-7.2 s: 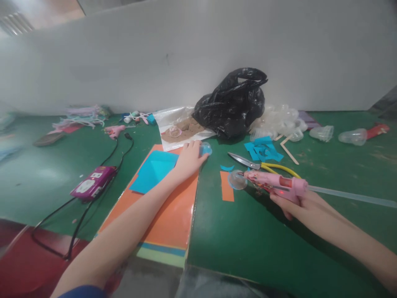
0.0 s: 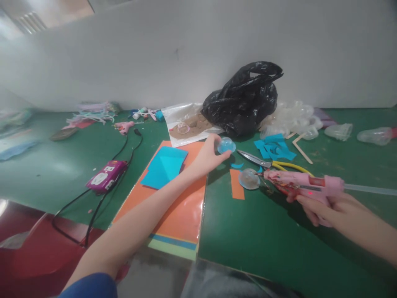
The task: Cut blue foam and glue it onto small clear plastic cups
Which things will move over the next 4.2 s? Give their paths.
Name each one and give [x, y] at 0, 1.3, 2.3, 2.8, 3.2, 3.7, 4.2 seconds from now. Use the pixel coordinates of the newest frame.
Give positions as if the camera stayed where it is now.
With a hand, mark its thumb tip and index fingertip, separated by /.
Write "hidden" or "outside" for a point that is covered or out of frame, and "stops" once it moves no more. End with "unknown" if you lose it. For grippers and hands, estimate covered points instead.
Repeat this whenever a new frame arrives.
pink hot glue gun: hidden [310, 184] [317, 181] [361, 167] [381, 153] [364, 167] [365, 167]
clear plastic cup with blue disc: [226, 147] [235, 154] [238, 155] [237, 154] [234, 147] [234, 145] [245, 147]
left hand: [229, 151]/[222, 144] [237, 150]/[235, 156] [243, 152]/[238, 158] [242, 151]/[235, 158] [236, 146]/[231, 152] [235, 145]/[232, 151] [247, 151]/[241, 147]

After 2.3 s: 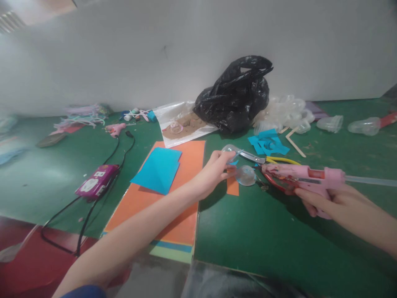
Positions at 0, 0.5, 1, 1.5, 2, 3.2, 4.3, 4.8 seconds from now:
pink hot glue gun: [308, 176] [350, 160] [369, 145] [354, 159] stops
clear plastic cup with blue disc: [230, 154] [229, 153] [226, 146] [225, 144] [237, 145] [251, 154] [250, 160] [250, 161]
left hand: [235, 150]/[230, 157] [234, 149]/[227, 157] [228, 145]/[224, 151] [227, 144]/[224, 150] [238, 149]/[233, 146] [244, 152]/[243, 150] [240, 153]/[241, 157] [240, 154]/[241, 157]
right hand: [291, 187]/[315, 215] [316, 167]/[308, 158] [366, 148]/[363, 154] [354, 167]/[355, 157] [330, 154]/[320, 137] [256, 147]/[253, 147] [251, 155]/[251, 154] [251, 156]/[251, 155]

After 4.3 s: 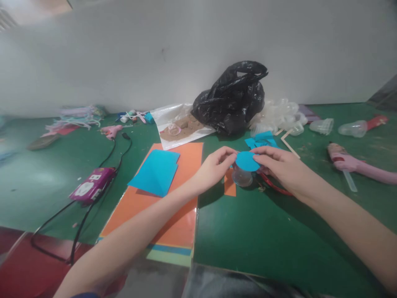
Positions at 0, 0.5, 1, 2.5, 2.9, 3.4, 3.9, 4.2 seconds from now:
left hand: [238, 155]/[239, 159] [238, 156]/[239, 158] [238, 158]/[238, 159] [238, 158]/[239, 164] [237, 156]/[240, 164] [248, 189]/[239, 180] stops
right hand: [248, 156]/[248, 156] [248, 157]/[248, 156] [248, 157]/[247, 157] [249, 158]/[248, 158] [249, 158]/[248, 159] [246, 174]/[239, 153] [243, 177]/[238, 154] [246, 177]/[239, 157]

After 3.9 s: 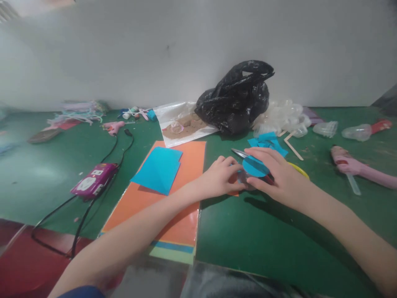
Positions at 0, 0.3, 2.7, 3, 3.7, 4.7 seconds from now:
small clear plastic cup: [244, 178] [244, 177] [336, 115] stops
clear plastic cup with blue disc: [254, 167] [255, 167] [351, 102] stops
thin blue square sheet: [156, 172] [156, 172] [156, 172] [156, 172] [157, 172] [270, 141]
left hand: [250, 187]/[242, 181] [251, 188]/[244, 179] [233, 164]/[234, 163] [193, 142]/[189, 142] [144, 171]/[124, 170] [239, 129]/[236, 123]

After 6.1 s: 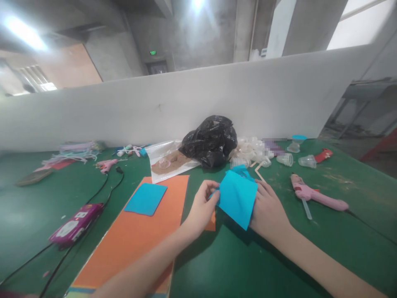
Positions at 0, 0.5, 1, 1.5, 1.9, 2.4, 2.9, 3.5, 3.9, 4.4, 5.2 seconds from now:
thin blue square sheet: [238, 198] [235, 208] [241, 193] [236, 191] [236, 191] [231, 205] [235, 200] [237, 196] [241, 201] [232, 199] [226, 197]
left hand: [221, 191]/[219, 189] [224, 193]/[223, 192] [227, 197]/[227, 197] [227, 196]/[224, 203] [233, 202]/[232, 197] [223, 190]/[224, 198] [223, 192]/[226, 195] [221, 192]/[226, 189] [220, 192]/[226, 192] [221, 193]/[226, 190] [222, 189]/[224, 190]
right hand: [241, 202]/[235, 198] [241, 205]/[225, 185] unknown

